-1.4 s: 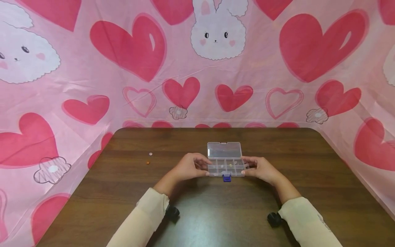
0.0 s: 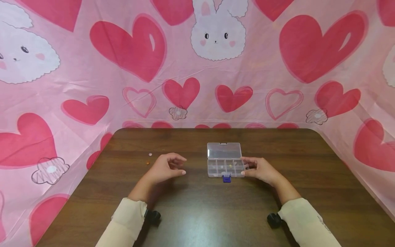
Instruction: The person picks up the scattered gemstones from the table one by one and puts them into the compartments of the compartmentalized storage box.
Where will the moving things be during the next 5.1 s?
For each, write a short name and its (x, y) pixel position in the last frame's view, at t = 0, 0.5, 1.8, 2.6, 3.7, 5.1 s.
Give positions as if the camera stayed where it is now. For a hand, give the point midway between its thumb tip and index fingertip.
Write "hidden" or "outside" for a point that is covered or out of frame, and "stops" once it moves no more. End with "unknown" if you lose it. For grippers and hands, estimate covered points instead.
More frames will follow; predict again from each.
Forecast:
left hand: (185, 168) (174, 165) (146, 161) (148, 165) (151, 164) (170, 164)

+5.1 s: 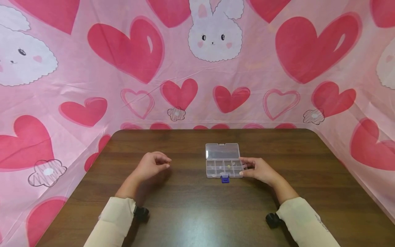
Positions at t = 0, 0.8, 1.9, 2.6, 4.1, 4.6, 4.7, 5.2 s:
small orange gemstone: hidden (181, 165) (194, 165) (201, 166) (226, 169) (228, 170) (229, 171) (231, 172)
left hand: (168, 165) (180, 167) (193, 168) (201, 168) (227, 172) (229, 172) (228, 172) (224, 171)

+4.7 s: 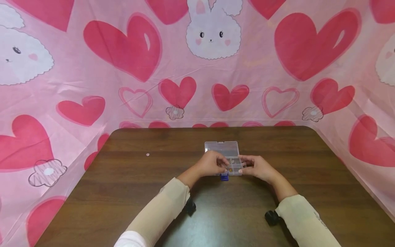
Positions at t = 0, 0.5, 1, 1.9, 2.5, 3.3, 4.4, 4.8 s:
left hand: (228, 171) (223, 169) (215, 172) (197, 170) (188, 173) (177, 169) (157, 162) (151, 159)

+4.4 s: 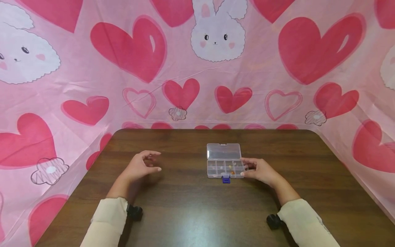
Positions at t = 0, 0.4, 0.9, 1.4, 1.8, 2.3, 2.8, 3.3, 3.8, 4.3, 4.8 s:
small pale lilac gemstone: (150, 155) (150, 155) (150, 155) (150, 155) (150, 155) (151, 155) (152, 157) (153, 158) (157, 158) (165, 157) (173, 159)
left hand: (159, 163) (153, 160) (151, 157) (150, 156) (150, 157) (151, 158) (150, 159) (152, 160) (157, 159) (164, 158) (172, 160)

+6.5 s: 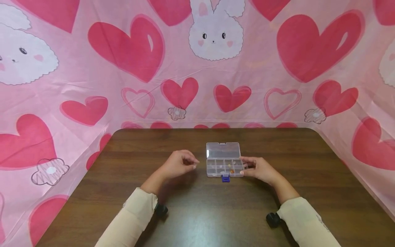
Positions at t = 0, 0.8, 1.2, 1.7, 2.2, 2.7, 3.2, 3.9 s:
small pale lilac gemstone: (196, 164) (212, 166) (221, 168) (226, 169) (232, 168) (235, 169) hidden hidden
left hand: (197, 166) (213, 169) (222, 171) (226, 172) (234, 171) (236, 172) (232, 168) (217, 169)

